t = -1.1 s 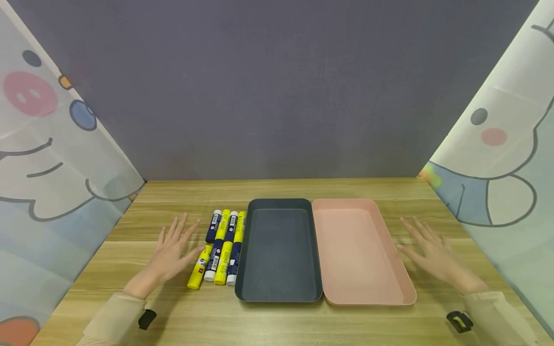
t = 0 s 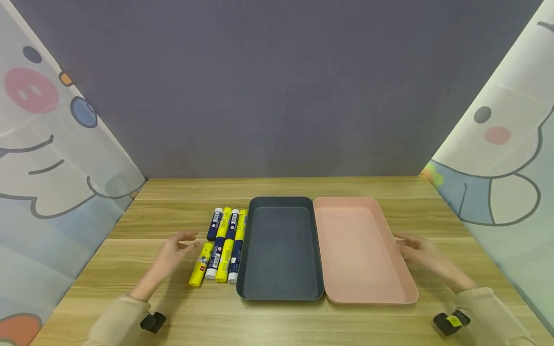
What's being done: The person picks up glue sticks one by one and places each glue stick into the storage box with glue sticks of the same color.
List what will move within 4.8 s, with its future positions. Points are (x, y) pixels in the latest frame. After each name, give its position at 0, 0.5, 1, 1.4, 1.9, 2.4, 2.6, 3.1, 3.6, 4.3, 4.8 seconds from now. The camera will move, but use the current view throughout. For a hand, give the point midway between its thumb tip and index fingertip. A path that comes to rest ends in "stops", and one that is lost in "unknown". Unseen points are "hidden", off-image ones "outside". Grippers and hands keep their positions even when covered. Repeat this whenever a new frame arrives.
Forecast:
yellow glue stick: (202, 264) (202, 264) (202, 264) (202, 264) (201, 265) (200, 263) (200, 262) (203, 258) (207, 255) (220, 243) (235, 233)
left hand: (192, 242) (193, 254) (195, 260) (197, 260) (196, 261) (195, 259) (196, 258) (199, 253) (203, 249) (217, 237) (232, 227)

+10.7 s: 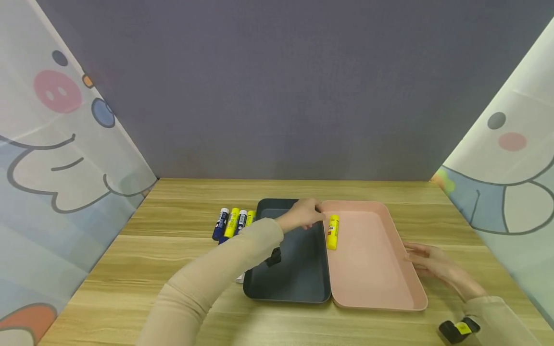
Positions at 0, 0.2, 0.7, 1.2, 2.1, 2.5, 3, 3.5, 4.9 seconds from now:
left hand: (326, 217) (316, 215) (287, 218) (260, 217) (227, 216) (219, 219) (215, 221) (215, 224) (214, 226)

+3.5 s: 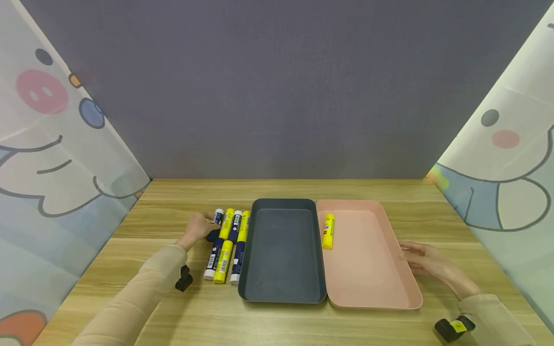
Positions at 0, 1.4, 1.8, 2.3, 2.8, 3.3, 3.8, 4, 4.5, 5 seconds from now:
navy blue glue stick: (215, 225) (215, 225) (215, 225) (214, 224) (213, 222) (214, 219) (218, 215) (222, 214) (235, 211) (251, 208)
left hand: (209, 226) (208, 227) (208, 228) (208, 226) (208, 224) (208, 220) (214, 215) (218, 215) (233, 211) (250, 209)

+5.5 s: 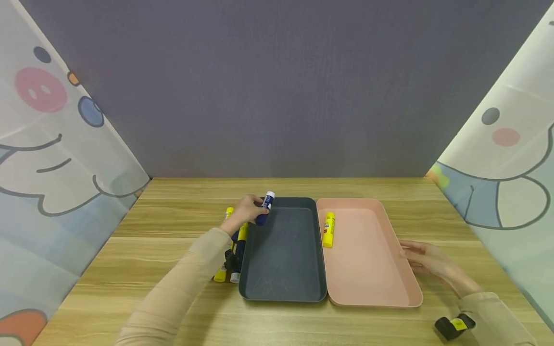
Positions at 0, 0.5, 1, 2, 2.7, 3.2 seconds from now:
navy blue glue stick: (266, 209) (278, 212) (291, 216) (299, 223) stops
left hand: (264, 209) (277, 213) (290, 217) (298, 226) (298, 228) (293, 224)

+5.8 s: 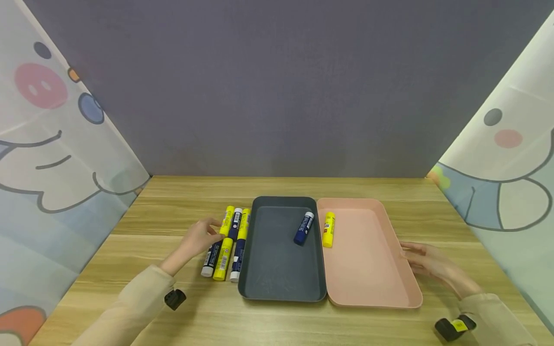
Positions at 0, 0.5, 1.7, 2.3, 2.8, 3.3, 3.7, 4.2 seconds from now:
navy blue glue stick: (211, 259) (211, 259) (212, 256) (212, 256) (211, 254) (211, 248) (214, 242) (223, 237)
left hand: (217, 235) (208, 246) (207, 253) (206, 253) (206, 251) (206, 246) (209, 240) (219, 233)

